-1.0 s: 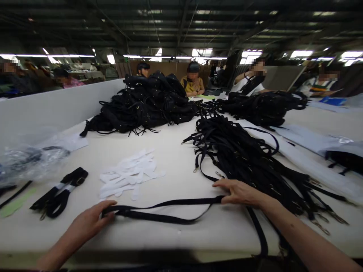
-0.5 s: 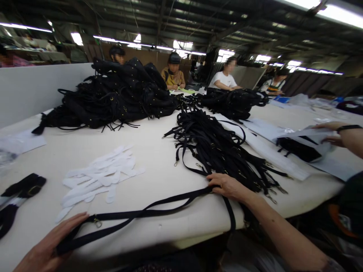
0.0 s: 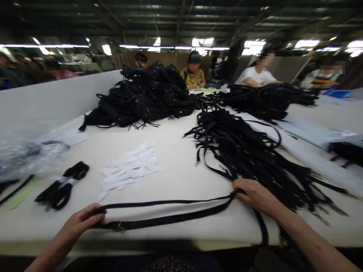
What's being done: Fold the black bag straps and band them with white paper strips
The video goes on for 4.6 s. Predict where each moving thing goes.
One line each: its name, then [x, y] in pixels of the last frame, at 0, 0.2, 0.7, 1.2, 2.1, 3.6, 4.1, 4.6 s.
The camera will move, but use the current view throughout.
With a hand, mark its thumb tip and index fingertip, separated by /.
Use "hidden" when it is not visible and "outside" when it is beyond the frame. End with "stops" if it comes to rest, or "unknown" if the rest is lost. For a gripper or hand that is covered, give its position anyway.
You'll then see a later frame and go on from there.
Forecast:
black bag strap with metal clips: [181, 209] [181, 202] [183, 193] [184, 194] [176, 195] [172, 201] [187, 194] [188, 195]
left hand: [101, 215]/[102, 214] [103, 211]/[107, 203] [104, 224]/[113, 212] [103, 219]/[117, 215] [95, 219]/[99, 216] unknown
right hand: [235, 193]/[233, 192] [231, 184]/[228, 181] [225, 188]/[222, 181] [223, 186]/[221, 182] [224, 186]/[223, 184] [226, 188]/[223, 186] [229, 187]/[222, 186] [257, 196]/[247, 192]

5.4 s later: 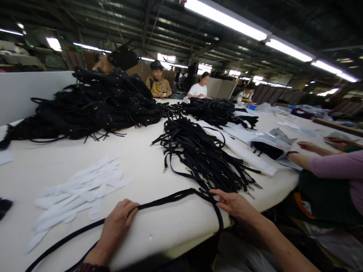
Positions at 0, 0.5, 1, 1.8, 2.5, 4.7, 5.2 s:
black bag strap with metal clips: [153, 203] [147, 200] [121, 221] [153, 200] [134, 199] hidden [142, 214]
left hand: [137, 208]/[139, 206] [135, 205]/[139, 204] [135, 206]/[140, 205] [139, 201]/[143, 202] [110, 214]/[118, 207] unknown
right hand: [219, 203]/[210, 192] [177, 203]/[176, 209] [130, 214]/[124, 216] [208, 157]/[208, 155] [138, 216]/[135, 218] unknown

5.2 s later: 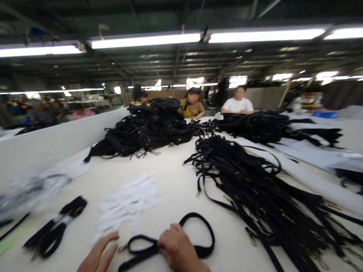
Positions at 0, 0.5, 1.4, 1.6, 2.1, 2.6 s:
black bag strap with metal clips: [173, 246] [163, 241] [166, 241] [169, 242] [172, 247] [172, 247]
left hand: [115, 241]/[122, 233] [129, 242]/[136, 239] [157, 240]/[159, 241] [156, 241]/[159, 241] [166, 249]/[171, 247] [167, 250]/[172, 249]
right hand: [160, 250]/[159, 248] [159, 244]/[160, 244] [182, 254]/[178, 228] [167, 258]/[165, 232] [177, 246]/[175, 246] [189, 244]/[191, 243]

